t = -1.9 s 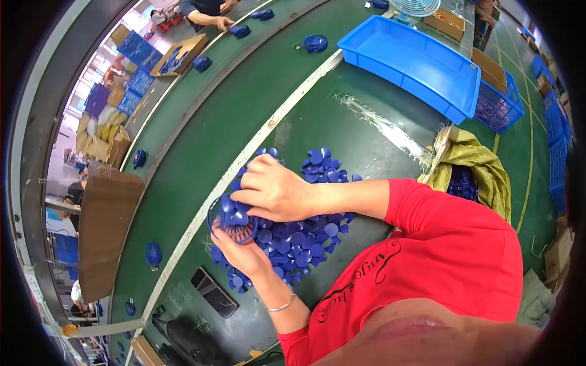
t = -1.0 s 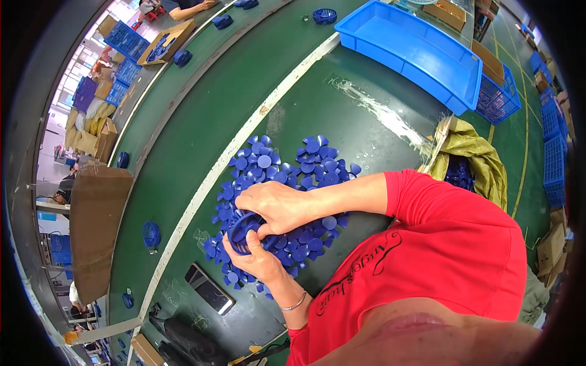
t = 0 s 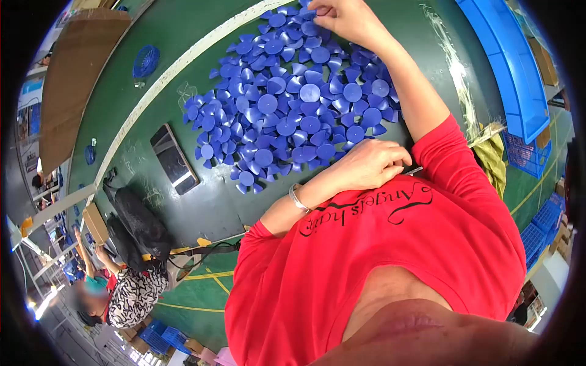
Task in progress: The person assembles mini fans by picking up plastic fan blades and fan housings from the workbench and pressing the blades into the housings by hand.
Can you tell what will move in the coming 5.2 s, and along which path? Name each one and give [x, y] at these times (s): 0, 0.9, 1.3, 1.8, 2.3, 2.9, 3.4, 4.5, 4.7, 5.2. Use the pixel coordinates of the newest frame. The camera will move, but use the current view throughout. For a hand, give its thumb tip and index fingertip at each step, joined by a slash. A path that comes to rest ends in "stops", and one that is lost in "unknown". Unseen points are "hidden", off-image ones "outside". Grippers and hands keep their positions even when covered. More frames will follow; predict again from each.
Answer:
blue round fan housing: [145, 62] [145, 62] [176, 26] [179, 12] [229, 76] [266, 71] [276, 74] outside hidden hidden
blue plastic fan blade: [309, 13] [359, 3] [357, 3] outside [253, 64] [262, 71] [269, 82] hidden hidden hidden
blue plastic fan blade: hidden hidden hidden hidden hidden hidden hidden [357, 20] [356, 18] [361, 4]
left hand: [399, 168]/[407, 162] [220, 32]/[216, 24] [166, 29]/[162, 23] [161, 25]/[162, 19] [211, 84]/[225, 63] [268, 77]/[247, 68] [271, 85]/[233, 74] [408, 163]/[416, 156] stops
right hand: [317, 19]/[316, 8] [364, 8]/outside [360, 5]/outside outside [279, 65]/[256, 45] [278, 82]/[257, 33] [275, 86]/[273, 51] [357, 5]/outside [364, 15]/[355, 2] [366, 6]/outside

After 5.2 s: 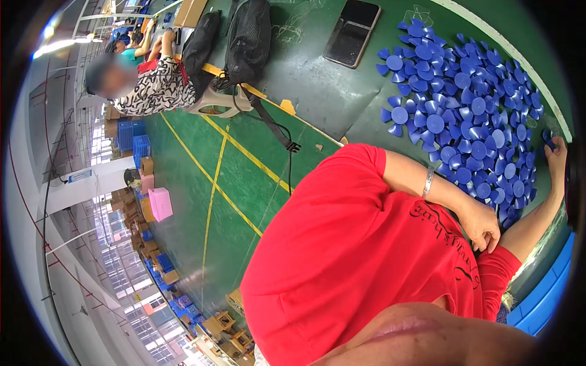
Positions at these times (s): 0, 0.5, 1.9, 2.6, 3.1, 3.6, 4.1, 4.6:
blue plastic fan blade: [548, 139] [557, 139] [559, 136] [556, 130] [557, 131] [557, 132] [556, 138] [559, 140]
left hand: [481, 250]/[486, 253] [481, 250]/[486, 253] [481, 250]/[486, 254] [482, 250]/[487, 254] [481, 250]/[487, 255] [482, 250]/[486, 255] [491, 268]/[490, 274] unknown
right hand: [549, 144]/[555, 136] [555, 142]/[561, 143] [556, 138]/[564, 142] [555, 138]/[562, 142] [555, 135]/[564, 139] [556, 137]/[565, 142] [556, 141]/[563, 144] [556, 144]/[562, 147]

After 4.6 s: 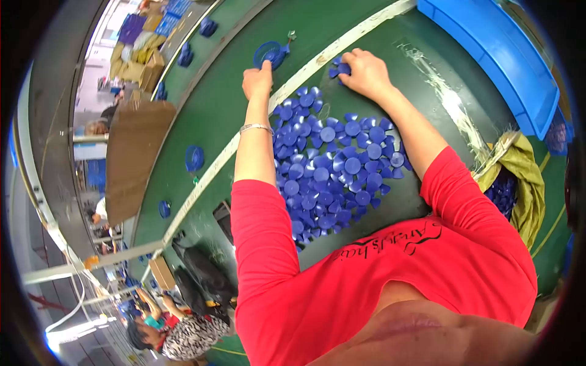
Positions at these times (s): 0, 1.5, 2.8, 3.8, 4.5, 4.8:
blue round fan housing: [268, 55] [300, 92] [299, 26] hidden hidden hidden
blue plastic fan blade: [340, 68] [304, 89] hidden hidden hidden hidden
blue round fan housing: [194, 158] [194, 158] [246, 98] [265, 172] [259, 188] [257, 191]
blue plastic fan blade: hidden hidden [320, 95] [274, 165] [269, 170] [270, 169]
left hand: [267, 63]/[262, 73] [303, 92]/[294, 83] [229, 106]/[231, 111] [283, 177]/[271, 159] [275, 169]/[266, 164] [275, 170]/[264, 167]
right hand: [344, 74]/[346, 62] [309, 109]/[310, 77] [325, 99]/[317, 88] [283, 162]/[264, 156] [286, 168]/[265, 167] [288, 170]/[263, 169]

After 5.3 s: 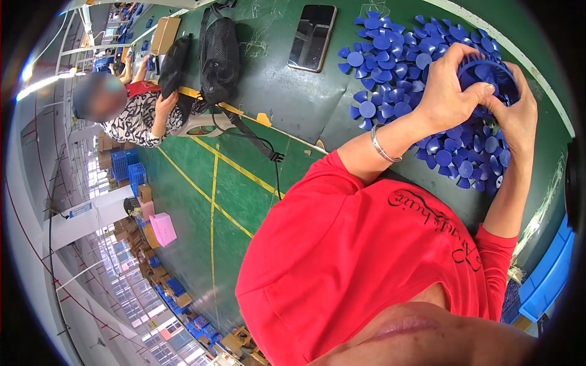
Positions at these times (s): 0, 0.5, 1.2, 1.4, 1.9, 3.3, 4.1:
blue round fan housing: [487, 84] [507, 77] hidden hidden hidden hidden hidden
blue plastic fan blade: [485, 82] [504, 74] hidden hidden hidden hidden hidden
blue round fan housing: hidden hidden outside outside [474, 27] [461, 69] [462, 83]
blue plastic fan blade: hidden hidden [516, 143] [518, 140] [522, 147] [485, 84] [488, 100]
left hand: [487, 88]/[476, 60] [492, 91]/[476, 46] outside outside outside/[465, 8] [481, 75]/[470, 62] [480, 98]/[474, 74]
right hand: [481, 92]/[494, 64] [500, 85]/[508, 69] [517, 157]/[522, 137] [517, 157]/[520, 136] [521, 156]/[524, 135] [492, 92]/[490, 68] [484, 101]/[499, 83]

